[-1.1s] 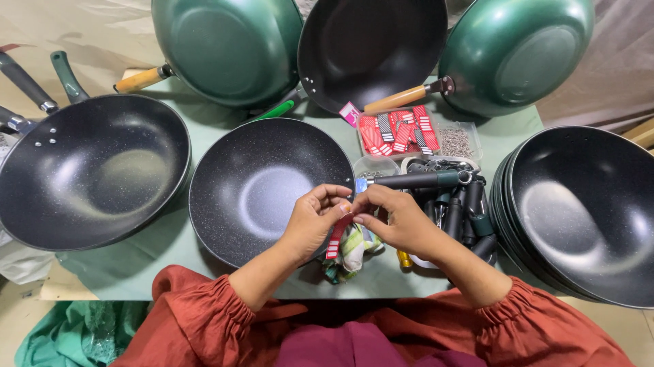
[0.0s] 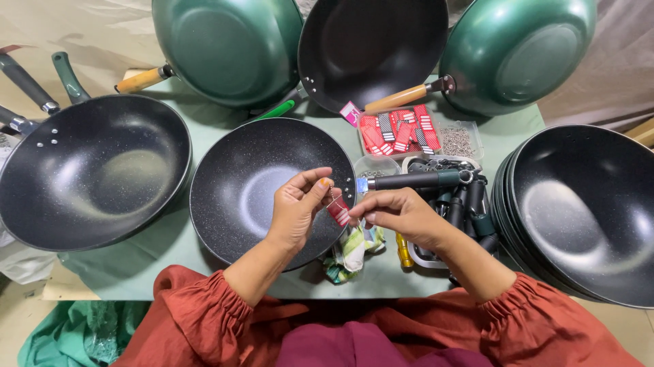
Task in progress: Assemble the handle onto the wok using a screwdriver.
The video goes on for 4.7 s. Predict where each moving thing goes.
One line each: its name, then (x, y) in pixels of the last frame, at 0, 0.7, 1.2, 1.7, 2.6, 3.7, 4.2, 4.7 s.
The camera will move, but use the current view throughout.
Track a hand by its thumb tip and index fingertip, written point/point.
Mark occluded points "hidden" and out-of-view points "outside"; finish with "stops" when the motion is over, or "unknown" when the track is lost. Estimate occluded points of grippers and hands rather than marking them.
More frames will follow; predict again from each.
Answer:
red hang tag with string: (339, 211) (414, 195) (457, 186) hidden hidden hidden hidden (464, 181)
left hand: (327, 182)/(328, 172) (373, 182)/(374, 180) (451, 179)/(454, 175) (480, 181)/(480, 179) (473, 173)/(468, 174) (463, 172)/(465, 165) (468, 170)/(467, 170) (466, 171)/(468, 172)
right hand: (362, 216)/(351, 215) (389, 183)/(388, 177) (474, 175)/(474, 172) (478, 178)/(474, 176) (464, 178)/(478, 166) (466, 175)/(466, 169) (468, 175)/(465, 173) (471, 177)/(468, 174)

